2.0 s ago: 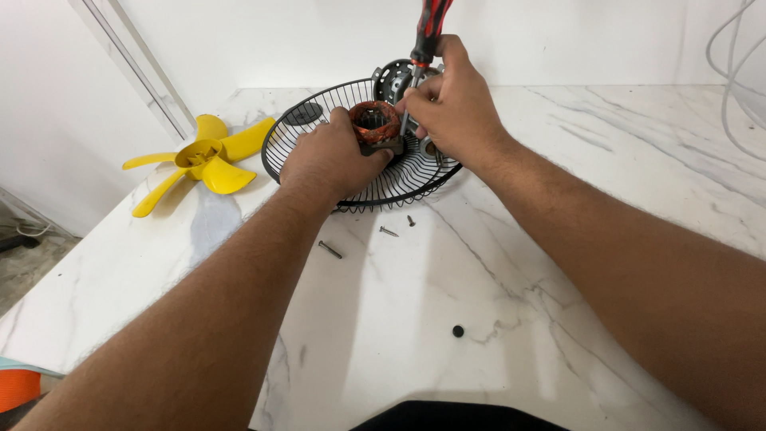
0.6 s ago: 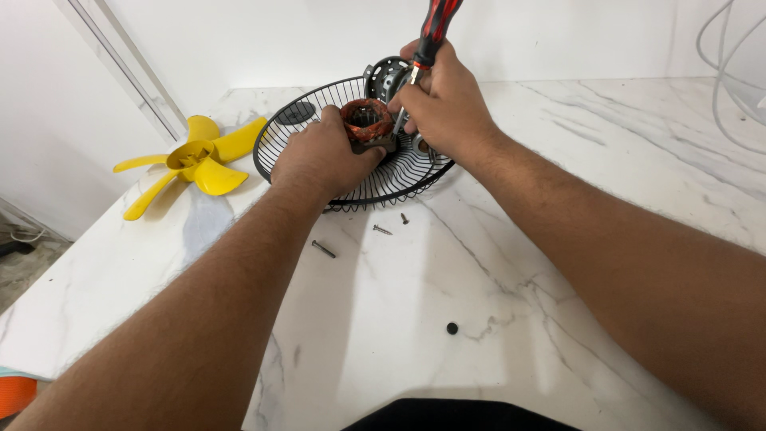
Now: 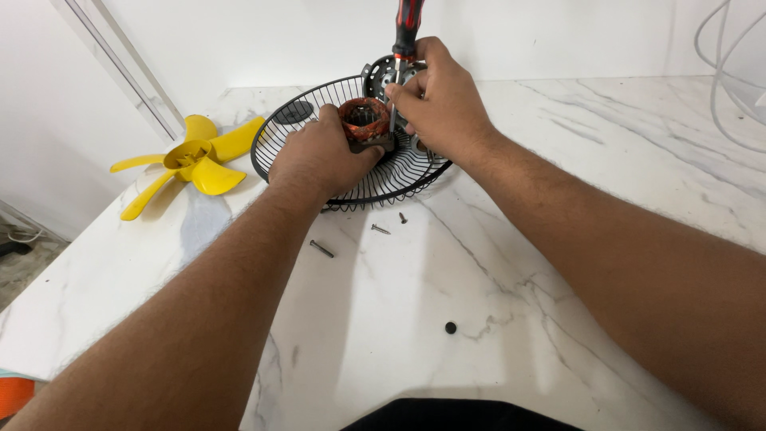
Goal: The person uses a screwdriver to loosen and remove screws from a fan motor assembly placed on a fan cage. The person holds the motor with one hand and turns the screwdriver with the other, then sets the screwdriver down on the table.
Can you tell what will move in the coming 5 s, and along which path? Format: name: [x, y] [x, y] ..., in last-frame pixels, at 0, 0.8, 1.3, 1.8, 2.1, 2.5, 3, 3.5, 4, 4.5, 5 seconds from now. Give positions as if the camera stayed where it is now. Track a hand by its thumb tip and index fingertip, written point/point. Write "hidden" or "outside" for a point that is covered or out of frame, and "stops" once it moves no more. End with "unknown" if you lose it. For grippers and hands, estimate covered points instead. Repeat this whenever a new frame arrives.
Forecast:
red and black screwdriver: [403, 50] [417, 51] stops
right hand: [391, 89]/[410, 56] [403, 87]/[410, 49] [402, 84]/[412, 48] [400, 82]/[412, 53] [401, 93]/[410, 51] [403, 92]/[414, 53] [409, 88]/[415, 54] stops

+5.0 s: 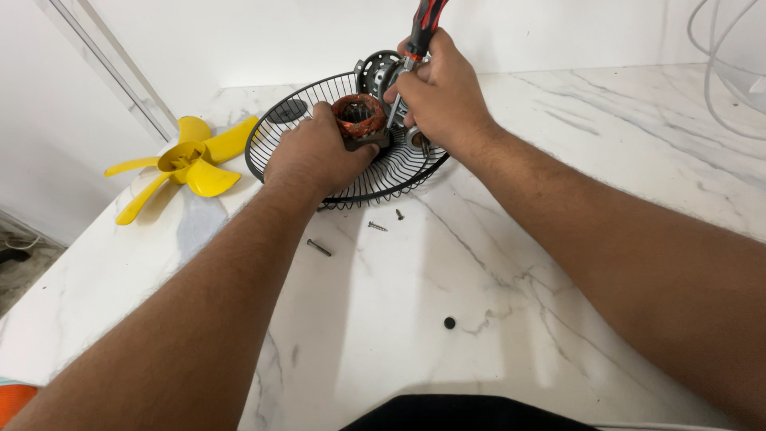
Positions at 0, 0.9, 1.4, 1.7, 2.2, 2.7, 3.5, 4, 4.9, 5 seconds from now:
red and black screwdriver: [416, 48] [407, 47] [416, 49] [414, 49] [409, 48] [386, 49] [411, 55] [414, 55] [408, 46] [398, 45]
right hand: [407, 79]/[408, 50] [397, 85]/[404, 48] [396, 76]/[403, 58] [400, 86]/[403, 56] [397, 90]/[398, 49] [384, 94]/[396, 55] [382, 91]/[393, 74] [383, 85]/[396, 57] [392, 95]/[400, 48] [390, 92]/[403, 47]

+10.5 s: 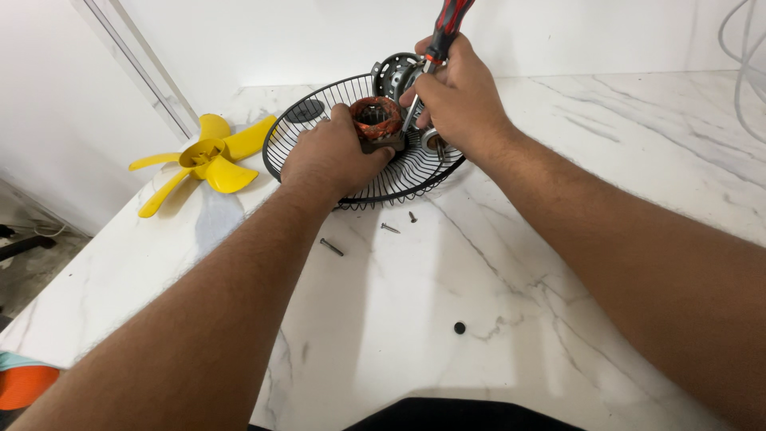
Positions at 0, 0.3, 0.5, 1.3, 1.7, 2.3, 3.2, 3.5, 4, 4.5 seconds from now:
red and black screwdriver: [436, 51] [423, 47] [414, 49] [434, 52] [418, 48] [414, 48] [426, 50] [418, 49] [429, 52] [427, 53]
right hand: [426, 80]/[425, 52] [412, 83]/[423, 49] [404, 85]/[427, 52] [419, 77]/[423, 49] [404, 77]/[426, 52] [409, 79]/[428, 48] [409, 80]/[426, 51] [407, 82]/[423, 45] [417, 83]/[425, 45] [414, 88]/[432, 48]

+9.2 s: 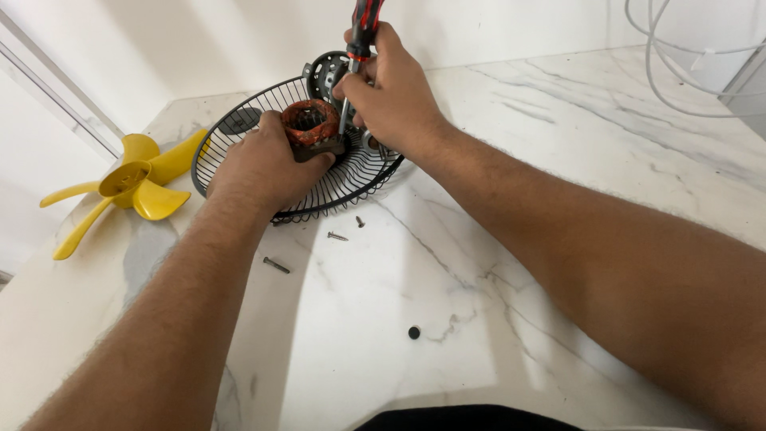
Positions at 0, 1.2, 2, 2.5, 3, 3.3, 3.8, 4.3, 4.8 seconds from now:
red and black screwdriver: [359, 49] [349, 49] [336, 44] [335, 47] [342, 43] [340, 45] [350, 48] [341, 46] [344, 46]
right hand: [348, 78]/[354, 38] [341, 83]/[349, 36] [338, 89]/[346, 39] [333, 85]/[349, 43] [328, 84]/[338, 39] [330, 82]/[344, 36] [338, 83]/[343, 34] [335, 86]/[342, 34] [342, 89]/[349, 36]

